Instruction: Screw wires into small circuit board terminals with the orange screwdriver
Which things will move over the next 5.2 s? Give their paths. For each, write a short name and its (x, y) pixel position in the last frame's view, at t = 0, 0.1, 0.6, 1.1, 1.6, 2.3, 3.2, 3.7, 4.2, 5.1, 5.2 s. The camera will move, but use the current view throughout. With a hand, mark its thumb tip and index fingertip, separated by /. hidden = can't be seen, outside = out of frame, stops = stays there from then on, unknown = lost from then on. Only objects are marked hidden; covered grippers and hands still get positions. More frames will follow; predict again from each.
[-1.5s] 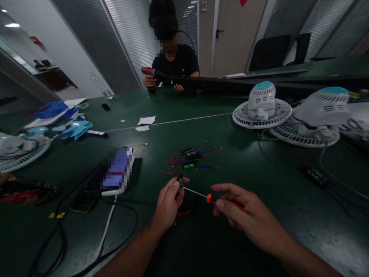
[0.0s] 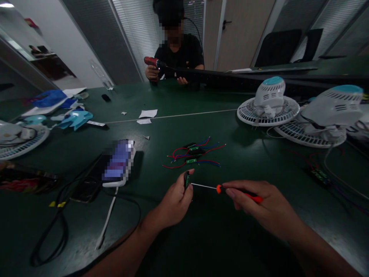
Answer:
right hand: (228, 191)/(218, 191) (228, 192)/(217, 189) (234, 182)/(221, 174) (230, 188)/(223, 185) (228, 190)/(225, 177) (231, 183)/(222, 174) (229, 188)/(224, 175) (231, 181)/(223, 174) (230, 183)/(224, 174) stops

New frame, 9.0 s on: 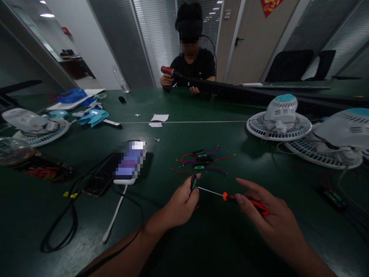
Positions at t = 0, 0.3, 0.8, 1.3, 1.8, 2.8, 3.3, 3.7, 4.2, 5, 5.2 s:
right hand: (240, 197)/(233, 182) (239, 199)/(234, 183) (240, 196)/(232, 179) (238, 197)/(235, 180) (239, 194)/(231, 180) (238, 194)/(236, 179) (238, 193)/(235, 180) (238, 194)/(237, 179) (240, 189)/(235, 181) (238, 191)/(240, 180) (237, 194)/(238, 182)

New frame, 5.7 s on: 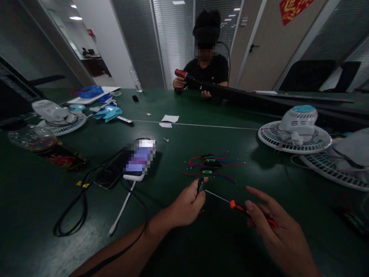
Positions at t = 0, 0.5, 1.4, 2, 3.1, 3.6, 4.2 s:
right hand: (249, 204)/(244, 191) (246, 205)/(246, 192) (247, 204)/(243, 190) (247, 204)/(244, 190) (247, 208)/(241, 192) (244, 210)/(240, 194) (248, 205)/(244, 188)

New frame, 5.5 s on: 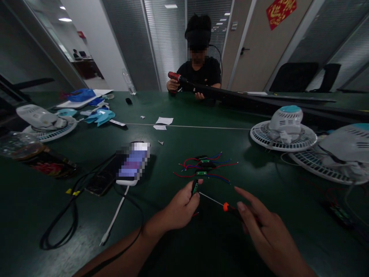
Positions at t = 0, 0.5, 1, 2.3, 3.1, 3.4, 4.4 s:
right hand: (240, 205)/(233, 191) (238, 207)/(233, 189) (241, 207)/(238, 192) (241, 207)/(239, 188) (241, 206)/(239, 189) (239, 207)/(240, 189) (239, 212)/(231, 212)

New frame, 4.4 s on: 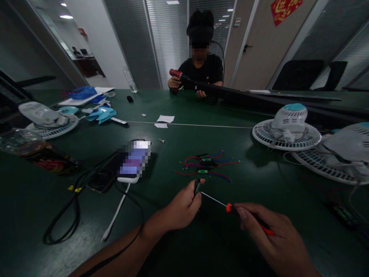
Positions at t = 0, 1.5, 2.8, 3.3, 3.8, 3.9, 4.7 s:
right hand: (240, 211)/(232, 211) (242, 208)/(240, 194) (245, 208)/(240, 192) (246, 206)/(238, 192) (246, 204)/(238, 191) (246, 205)/(239, 191) (244, 207)/(240, 192)

